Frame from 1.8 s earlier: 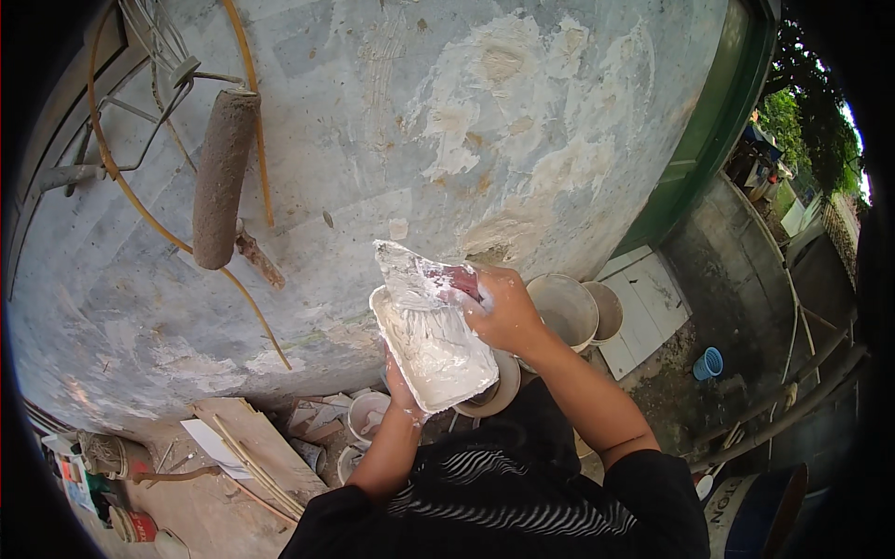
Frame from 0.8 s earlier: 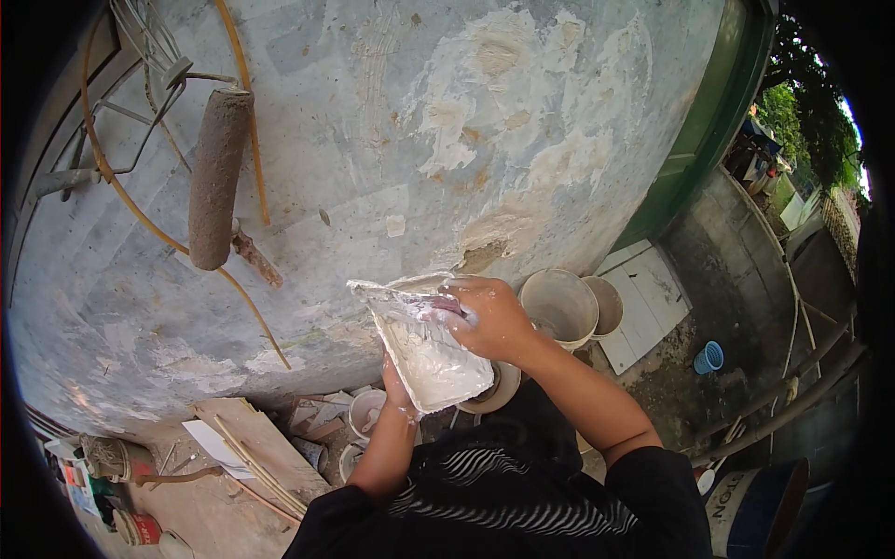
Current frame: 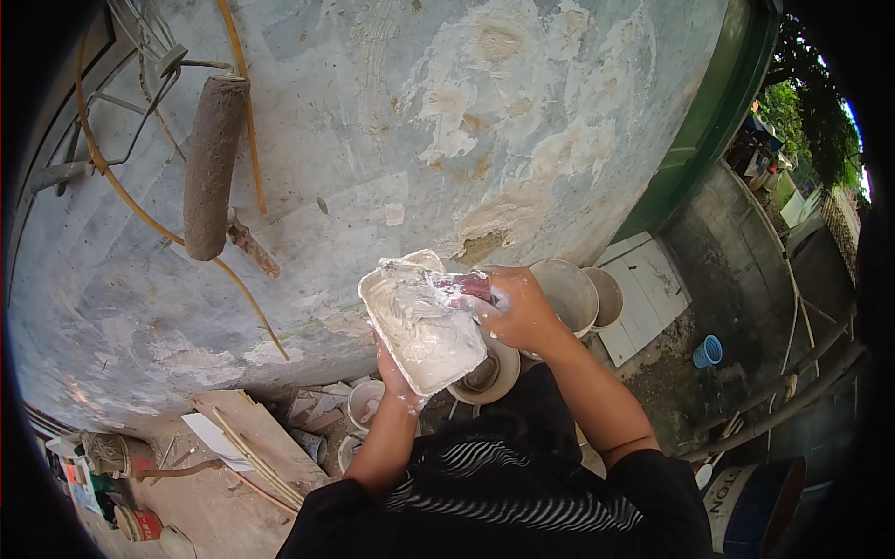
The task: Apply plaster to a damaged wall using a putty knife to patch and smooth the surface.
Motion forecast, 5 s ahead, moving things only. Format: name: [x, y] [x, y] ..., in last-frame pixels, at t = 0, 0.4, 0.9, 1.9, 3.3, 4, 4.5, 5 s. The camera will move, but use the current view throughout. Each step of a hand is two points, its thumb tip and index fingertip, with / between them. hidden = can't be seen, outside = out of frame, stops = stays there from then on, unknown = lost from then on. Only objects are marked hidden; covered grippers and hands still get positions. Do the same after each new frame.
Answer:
white rectangular plaster tub: [422, 323] [420, 324] [433, 335] [437, 342] [414, 316] [415, 314] [406, 307] [386, 313]
red-handled putty knife: [442, 289] [439, 293] [426, 296] [428, 289] [443, 291] [451, 313] [459, 317] [459, 338]
left hand: [376, 323]/[409, 297] [375, 325]/[406, 299] [384, 326]/[420, 301] [390, 331]/[422, 310] [367, 320]/[398, 289] [372, 320]/[399, 291] [365, 320]/[389, 289] [348, 339]/[363, 303]
right hand: [463, 309]/[460, 293] [463, 307]/[463, 295] [463, 303]/[458, 290] [464, 287]/[452, 273] [475, 306]/[469, 289] [472, 327]/[467, 309] [470, 330]/[464, 322] [478, 346]/[470, 332]

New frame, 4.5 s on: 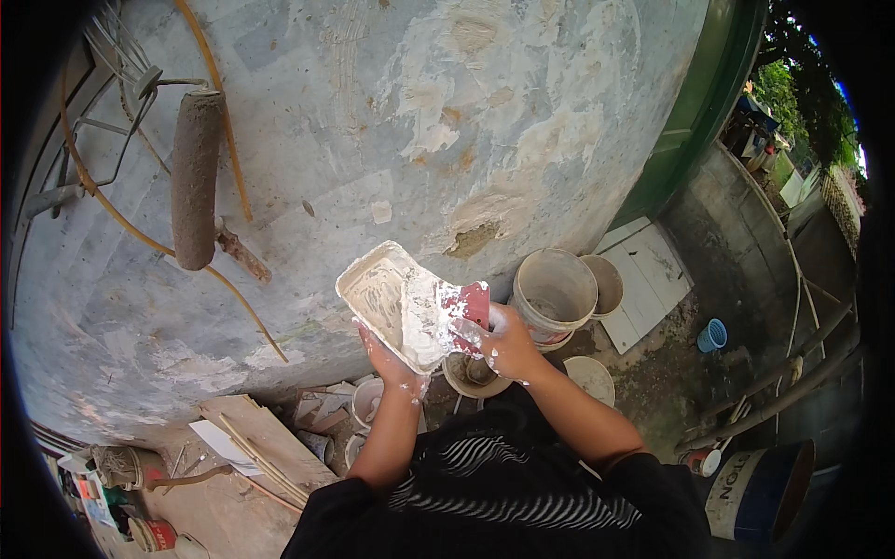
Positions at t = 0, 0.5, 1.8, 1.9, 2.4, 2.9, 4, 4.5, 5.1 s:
white rectangular plaster tub: [396, 305] [377, 311] [403, 306] [404, 307] [390, 325] [378, 353] [386, 352] [384, 355] hidden
red-handled putty knife: [447, 312] [450, 333] [496, 295] [498, 292] [524, 269] [509, 261] [512, 246] [525, 238] [535, 235]
left hand: [356, 319]/[379, 287] [339, 338]/[354, 302] [364, 328]/[381, 294] [363, 328]/[382, 295] [353, 342]/[371, 309] [344, 367]/[361, 341] [352, 361]/[367, 337] [351, 365]/[366, 344] unknown
right hand: [458, 325]/[453, 317] [468, 340]/[460, 326] [503, 304]/[500, 292] [507, 301]/[504, 287] [530, 282]/[528, 269] [511, 262]/[510, 257] [518, 239]/[515, 238] [528, 233]/[527, 231] [535, 231]/[535, 229]

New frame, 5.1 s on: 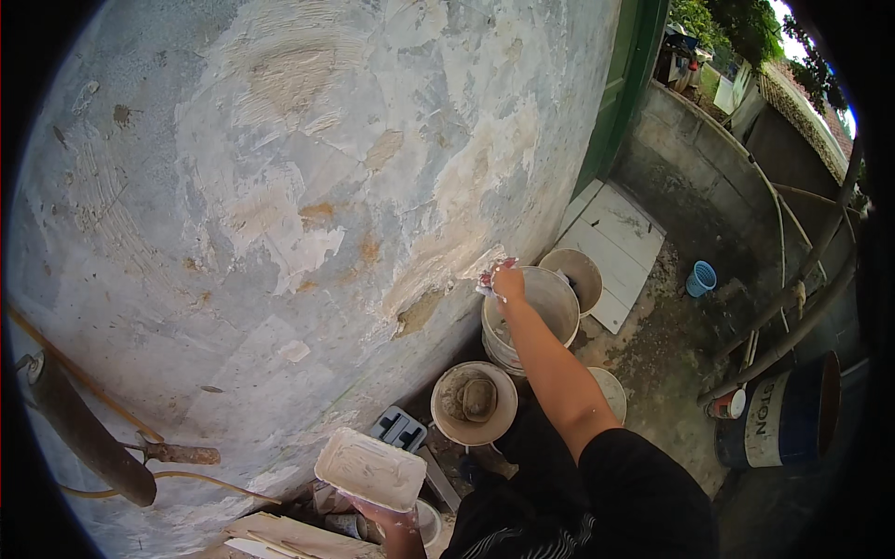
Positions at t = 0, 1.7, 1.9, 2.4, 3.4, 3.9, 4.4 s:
red-handled putty knife: [491, 273] [467, 264] [477, 270] [464, 258] [476, 298] [476, 295] [485, 323]
right hand: [489, 267]/[488, 265] [465, 255]/[463, 252] [481, 268]/[477, 265] [470, 258]/[464, 250] [471, 289]/[471, 286] [471, 284]/[472, 279] [498, 337]/[490, 320]

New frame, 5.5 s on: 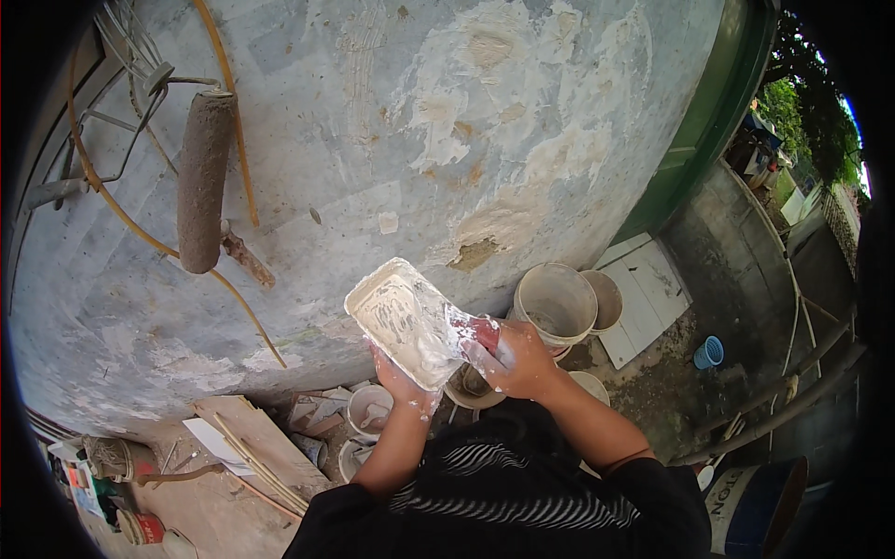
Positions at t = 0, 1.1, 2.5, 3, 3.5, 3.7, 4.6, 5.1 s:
white rectangular plaster tub: [410, 323] [420, 341] [410, 342] [412, 340] [412, 336] [411, 334] [411, 333] [419, 339]
red-handled putty knife: [457, 330] [451, 335] [443, 312] [442, 309] [447, 291] [437, 300] [431, 303] [424, 299]
left hand: [369, 336]/[389, 303] [379, 347]/[407, 316] [372, 347]/[395, 317] [372, 344]/[394, 314] [368, 338]/[395, 309] [368, 337]/[392, 311] [364, 334]/[395, 307] [376, 335]/[408, 310]
right hand: [470, 352]/[467, 334] [477, 354]/[466, 329] [455, 339]/[457, 327] [460, 322]/[462, 309] [462, 322]/[463, 308] [458, 318]/[462, 305] [462, 314]/[464, 299] [456, 317]/[448, 298]

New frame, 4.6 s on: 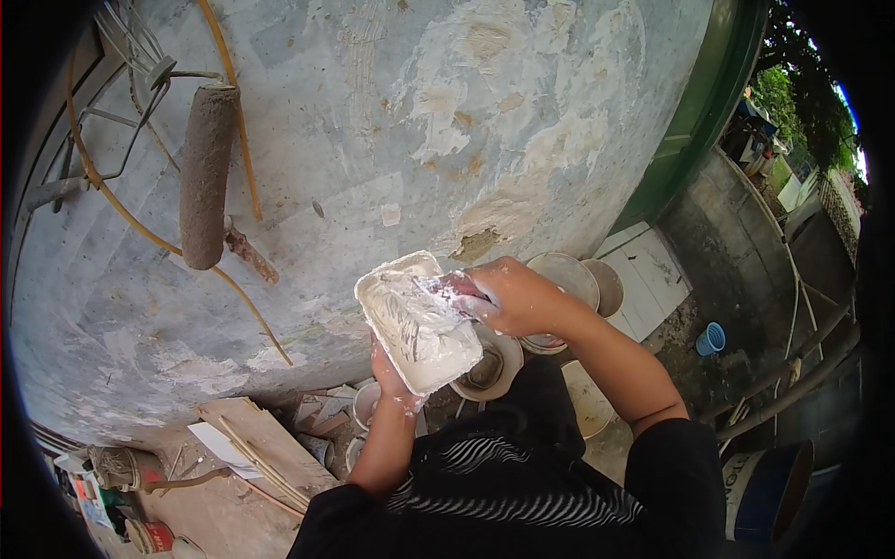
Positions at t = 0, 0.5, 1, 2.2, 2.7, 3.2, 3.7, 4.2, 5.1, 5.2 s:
white rectangular plaster tub: [418, 323] [426, 329] [427, 329] [419, 327] [396, 316] [393, 312] [399, 315] [419, 320] [426, 328] [427, 328]
red-handled putty knife: [438, 291] [431, 287] [427, 302] [409, 323] [433, 293] [433, 321] [438, 316] [434, 300] [420, 287] [420, 282]
left hand: [370, 326]/[401, 298] [383, 326]/[414, 300] [388, 330]/[418, 304] [381, 329]/[412, 301] [358, 326]/[381, 296] [355, 325]/[377, 293] [363, 326]/[383, 296] [378, 324]/[406, 296] [382, 326]/[413, 301] [382, 327]/[412, 301]
right hand: [470, 300]/[470, 285] [463, 304]/[455, 286] [463, 309]/[442, 298] [449, 310]/[435, 299] [454, 309]/[451, 291] [446, 335]/[437, 314] [459, 333]/[453, 314] [461, 316]/[452, 292] [452, 307]/[441, 279] [450, 305]/[440, 277]

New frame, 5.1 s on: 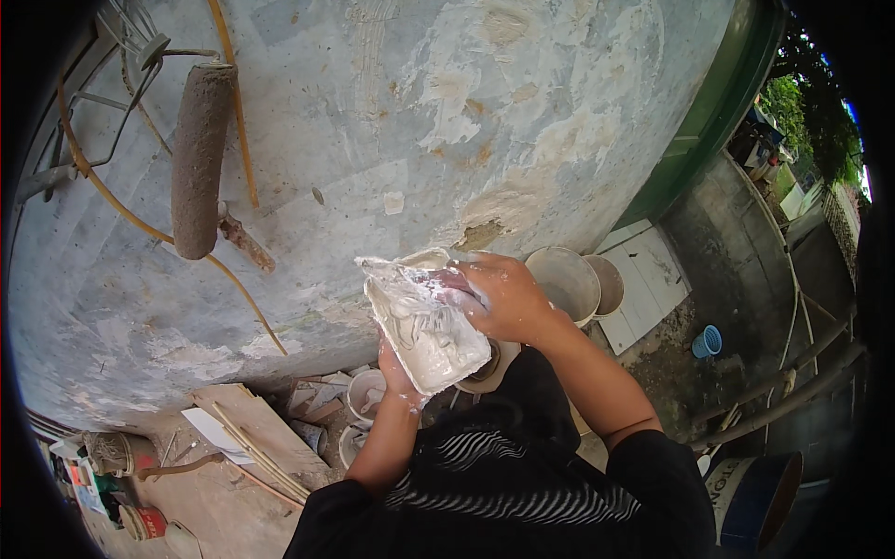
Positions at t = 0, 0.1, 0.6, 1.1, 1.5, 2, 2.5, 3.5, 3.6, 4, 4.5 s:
white rectangular plaster tub: [427, 323] [428, 323] [421, 325] [418, 319] [410, 315] [423, 321] [430, 326] [439, 327] [439, 328] [435, 320] [414, 310]
red-handled putty knife: [424, 282] [424, 277] [423, 324] [442, 313] [455, 308] [455, 284] [458, 287] [481, 293] [482, 280] [469, 260] [469, 287]
left hand: [382, 320]/[414, 294] [382, 320]/[414, 294] [380, 327]/[414, 299] [374, 326]/[401, 298] [369, 323]/[395, 295] [376, 325]/[404, 295] [384, 330]/[410, 299] [391, 328]/[419, 299] [391, 328]/[421, 299] [385, 322]/[414, 293] [369, 320]/[394, 289]
right hand: [456, 304]/[446, 274] [454, 302]/[445, 272] [454, 328]/[440, 301] [470, 328]/[463, 300] [471, 336]/[471, 313] [477, 314]/[473, 288] [487, 310]/[479, 286] [506, 299]/[512, 285] [503, 298]/[506, 282] [492, 280]/[492, 260] [483, 300]/[487, 283]

